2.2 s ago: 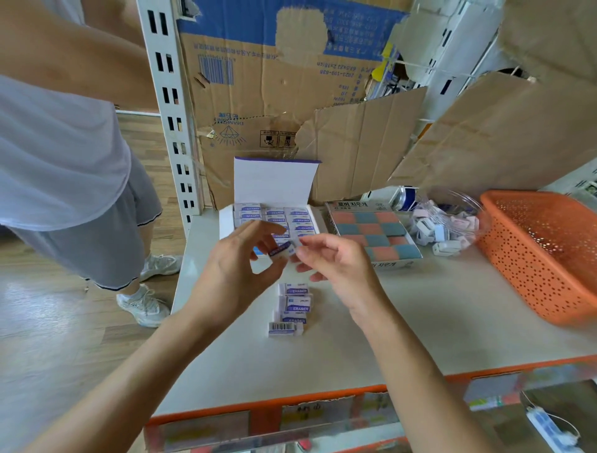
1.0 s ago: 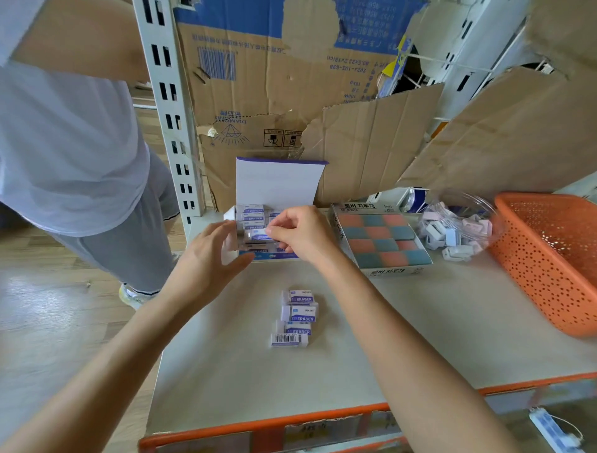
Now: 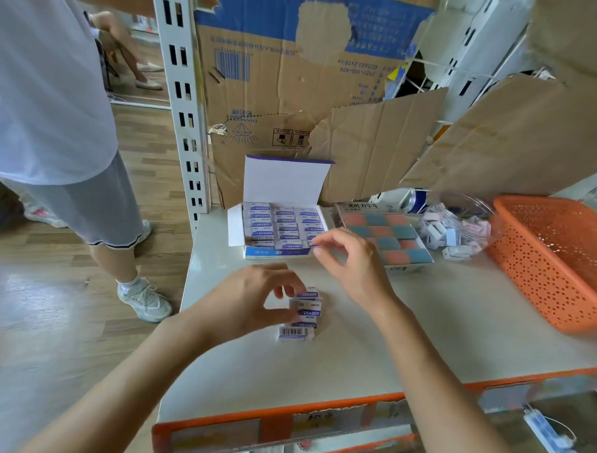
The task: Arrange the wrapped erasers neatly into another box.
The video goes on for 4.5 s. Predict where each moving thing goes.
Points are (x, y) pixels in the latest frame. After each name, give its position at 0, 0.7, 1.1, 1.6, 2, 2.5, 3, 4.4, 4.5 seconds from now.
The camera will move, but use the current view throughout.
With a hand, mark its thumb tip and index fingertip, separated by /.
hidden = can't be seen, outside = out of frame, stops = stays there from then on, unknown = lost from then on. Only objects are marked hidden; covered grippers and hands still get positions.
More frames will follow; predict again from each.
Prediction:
white eraser in purple sleeve: (306, 307) (299, 260) (265, 240) stops
white eraser in purple sleeve: hidden (307, 305) (307, 305) (307, 305) (307, 305) (308, 313) (300, 251) (281, 210) (281, 210)
left hand: (305, 310)/(312, 288) (278, 262)/(281, 239) (249, 266)/(246, 228) (253, 256)/(247, 219) (295, 281)/(297, 268) (312, 304)/(315, 293) (300, 254)/(296, 249) (273, 229)/(260, 207) (272, 229)/(262, 208)
right hand: (316, 248)/(313, 245) (299, 264)/(300, 249) (274, 240)/(272, 237) (275, 244)/(265, 236) (320, 253)/(312, 244) (327, 268)/(317, 253) (302, 257)/(299, 247) (289, 203)/(288, 202) (291, 201)/(289, 202)

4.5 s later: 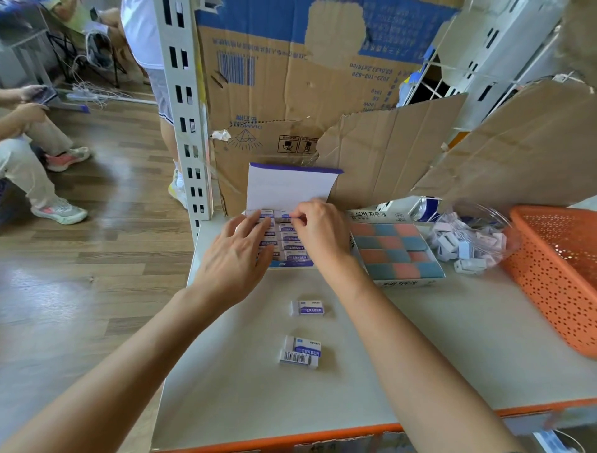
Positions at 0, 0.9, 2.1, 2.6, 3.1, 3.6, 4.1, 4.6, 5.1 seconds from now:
white eraser in purple sleeve: (307, 307) (308, 297) (290, 221) stops
white eraser in purple sleeve: (298, 358) (298, 358) (298, 358) (298, 358) (298, 360) (305, 281) (311, 281) (313, 236) (291, 231)
left hand: (276, 240)/(265, 216) (302, 303)/(299, 293) (277, 238)/(268, 210) (301, 301)/(303, 291) (301, 348)/(313, 333) (298, 285)/(288, 290) (309, 262)/(304, 268) (269, 237)/(266, 212) (269, 234)/(265, 214)
right hand: (296, 209)/(294, 209) (315, 292)/(313, 266) (285, 224)/(297, 210) (315, 248)/(311, 241) (332, 278)/(324, 272) (320, 277)/(309, 268) (308, 269)/(310, 248) (312, 238)/(312, 226) (292, 233)/(295, 231)

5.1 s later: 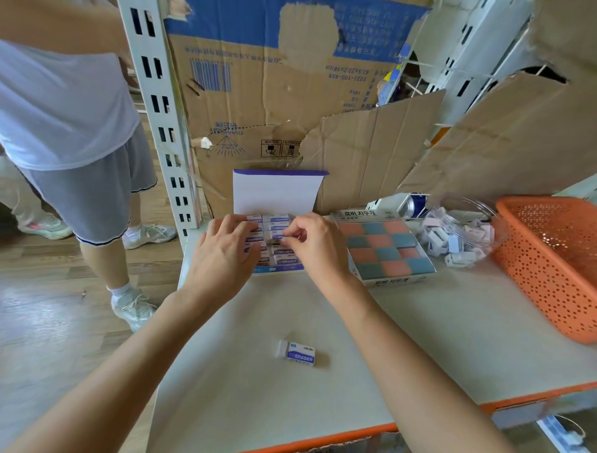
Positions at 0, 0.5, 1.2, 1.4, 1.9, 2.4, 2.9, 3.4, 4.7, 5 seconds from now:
white eraser in purple sleeve: (297, 352) (299, 353) (309, 258) (289, 245) (281, 244) stops
left hand: (257, 239)/(253, 219) (300, 356)/(305, 328) (275, 268)/(265, 233) (256, 245)/(241, 212) (266, 241)/(237, 207) (260, 240)/(249, 211) (264, 237)/(254, 207) (272, 248)/(262, 215) (526, 280)/(512, 245) outside/(544, 233)
right hand: (281, 237)/(284, 235) (318, 268)/(312, 264) (308, 260)/(310, 251) (289, 242)/(290, 232) (276, 245)/(287, 208) (275, 240)/(281, 213) (278, 243)/(279, 221) (349, 260)/(349, 234) outside outside

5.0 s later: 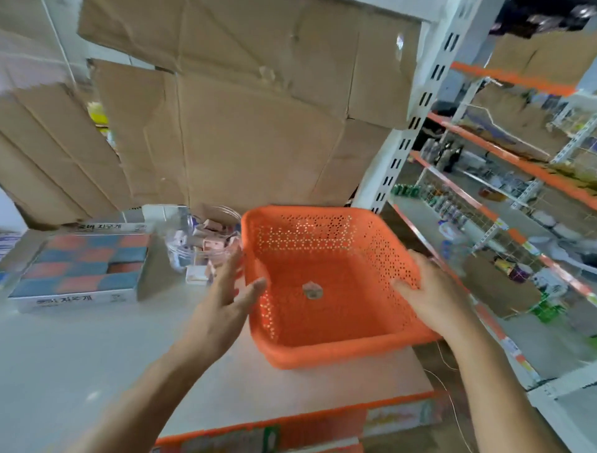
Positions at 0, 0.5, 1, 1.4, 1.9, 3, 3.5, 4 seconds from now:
pink eraser: hidden hidden (279, 272) (298, 264) (186, 269) (122, 264) hidden hidden
left hand: (275, 270)/(253, 240) (277, 265)/(281, 238) (277, 270)/(285, 259) (290, 280)/(294, 246) (165, 269)/(166, 248) (83, 283)/(93, 246) (58, 284)/(89, 245) (64, 278)/(93, 241)
right hand: (391, 276)/(405, 246) (411, 277)/(411, 244) (386, 268)/(382, 249) (315, 258)/(310, 244) (203, 271)/(199, 259) (124, 256)/(127, 252) (93, 276)/(113, 242) (90, 279)/(116, 243)

